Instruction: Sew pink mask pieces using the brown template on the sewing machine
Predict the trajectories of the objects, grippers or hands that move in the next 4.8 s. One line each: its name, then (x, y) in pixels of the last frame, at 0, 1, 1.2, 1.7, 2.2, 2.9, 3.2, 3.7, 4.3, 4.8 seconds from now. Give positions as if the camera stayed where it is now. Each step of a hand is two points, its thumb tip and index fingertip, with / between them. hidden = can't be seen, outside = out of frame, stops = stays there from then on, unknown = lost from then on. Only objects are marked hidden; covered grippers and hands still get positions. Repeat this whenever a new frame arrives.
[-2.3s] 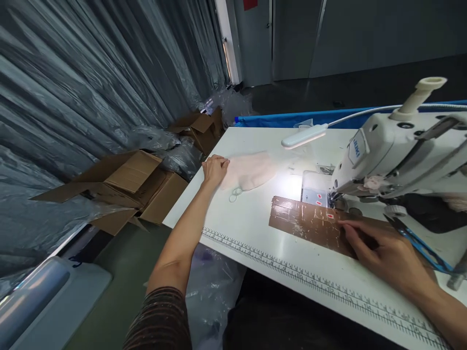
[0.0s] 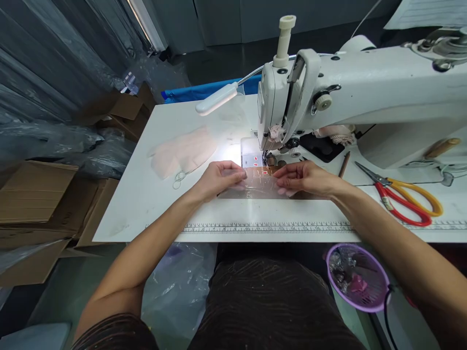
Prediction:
sheer pink mask piece: (257, 183) (243, 179) (244, 178) (246, 214) (250, 184) (251, 183) (252, 184) (268, 183) (251, 184) (247, 184)
left hand: (250, 177)/(244, 179) (225, 153)/(219, 157) (227, 160)/(224, 161) (256, 203)/(267, 189) (228, 146)/(231, 147) (229, 126)/(229, 119) (226, 131)/(227, 122) (254, 201)/(260, 189) (250, 177)/(249, 170) (221, 133)/(206, 116)
right hand: (275, 188)/(273, 183) (252, 162)/(258, 171) (257, 170)/(262, 171) (240, 212)/(241, 216) (263, 185)/(264, 184) (264, 184)/(263, 184) (267, 178)/(266, 182) (283, 169)/(289, 169) (256, 176)/(253, 173) (270, 184)/(259, 181)

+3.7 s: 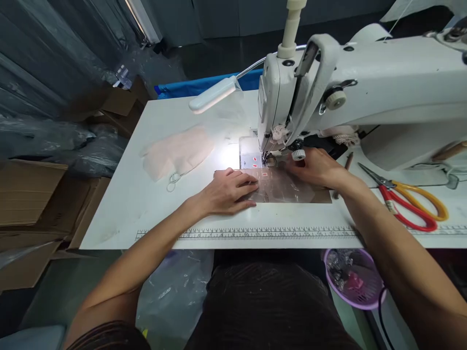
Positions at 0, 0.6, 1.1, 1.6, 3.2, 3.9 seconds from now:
white gooseneck lamp: (213, 94) (213, 94) (213, 94) (209, 77) (213, 91) (213, 91)
sheer pink mask piece: (269, 186) (251, 187) stops
left hand: (254, 205)/(260, 191) (250, 180)/(249, 172) (219, 133)/(202, 113) (214, 96)/(207, 87) unknown
right hand: (284, 170)/(290, 171) (256, 180)/(253, 175) (271, 187)/(259, 183) (273, 186)/(259, 180) (284, 204)/(275, 179) (284, 203)/(276, 182)

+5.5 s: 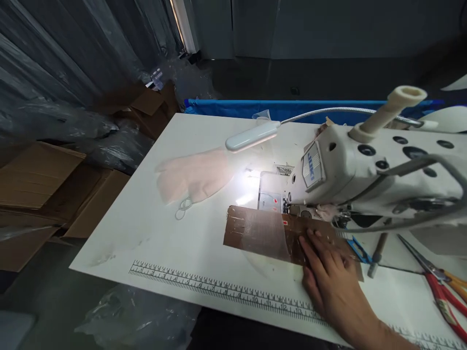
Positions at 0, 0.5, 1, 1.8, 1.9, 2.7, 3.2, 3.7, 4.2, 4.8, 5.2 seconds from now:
sheer pink mask piece: (265, 234) (265, 234) (265, 234) (273, 236) (270, 235) (264, 230) (264, 231) (266, 231) (267, 231) (271, 231) (271, 225)
right hand: (310, 269)/(303, 240) (308, 269)/(299, 242) (312, 270)/(305, 242) (308, 238)/(293, 230) (299, 236)/(283, 225) (292, 239)/(277, 227) (296, 242)/(278, 232) (297, 241)/(280, 230) (299, 241)/(281, 231) (297, 251)/(280, 243) (299, 241)/(282, 230)

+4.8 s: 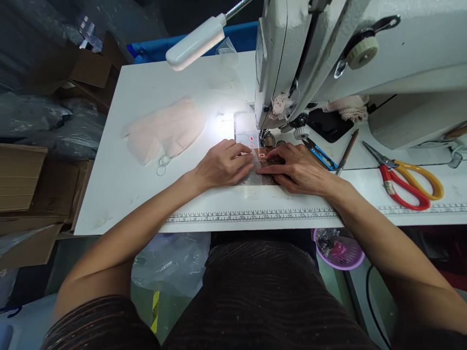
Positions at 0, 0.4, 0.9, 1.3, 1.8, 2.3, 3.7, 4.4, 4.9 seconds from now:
sheer pink mask piece: (248, 166) (249, 163) (249, 163) (249, 163) (250, 161) (249, 151) (246, 136) stops
left hand: (250, 168)/(252, 162) (254, 155)/(259, 146) (253, 159)/(260, 144) (255, 160)/(258, 144) (254, 169)/(259, 160) (255, 161)/(257, 150) (248, 149)/(248, 153) (253, 161)/(253, 163) (255, 164)/(255, 165)
right hand: (271, 173)/(256, 173) (273, 166)/(258, 162) (272, 166)/(257, 161) (273, 167)/(258, 162) (272, 166)/(258, 160) (271, 165)/(259, 156) (282, 152)/(274, 152) (275, 158)/(260, 152) (275, 159)/(260, 152)

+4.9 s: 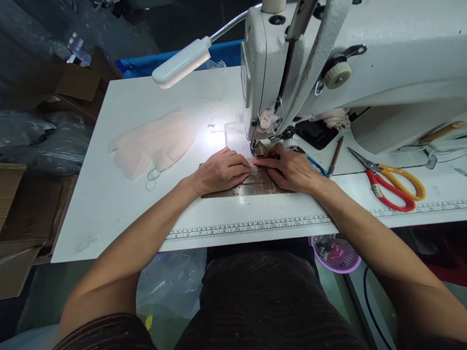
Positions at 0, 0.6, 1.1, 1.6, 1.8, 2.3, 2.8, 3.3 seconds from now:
sheer pink mask piece: (240, 149) (243, 148) (242, 147) (239, 146) (238, 144) (238, 143) (237, 138) (235, 134)
left hand: (248, 174)/(249, 176) (248, 174)/(249, 175) (249, 176)/(249, 177) (247, 183)/(249, 179) (246, 183)/(250, 178) (246, 181)/(250, 169) (247, 179)/(250, 161) (248, 177)/(250, 156)

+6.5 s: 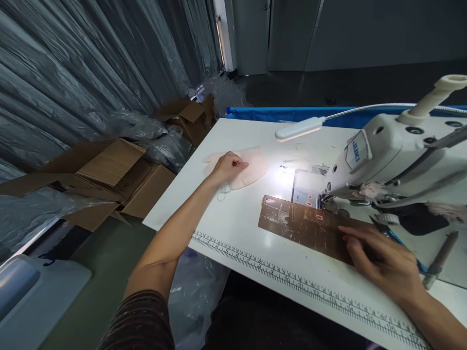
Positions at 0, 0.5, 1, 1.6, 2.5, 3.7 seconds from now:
sheer pink mask piece: hidden (206, 167) (305, 281) (315, 226) (307, 221) (304, 222)
left hand: (246, 168)/(242, 171) (206, 150)/(204, 157) (333, 262)/(320, 241) (295, 203)/(301, 197) (307, 220)/(297, 200) (302, 216)/(292, 190)
right hand: (351, 240)/(341, 232) (345, 256)/(332, 243) (306, 302)/(299, 304) (338, 219)/(339, 220) (327, 221)/(316, 217) (331, 230)/(316, 221)

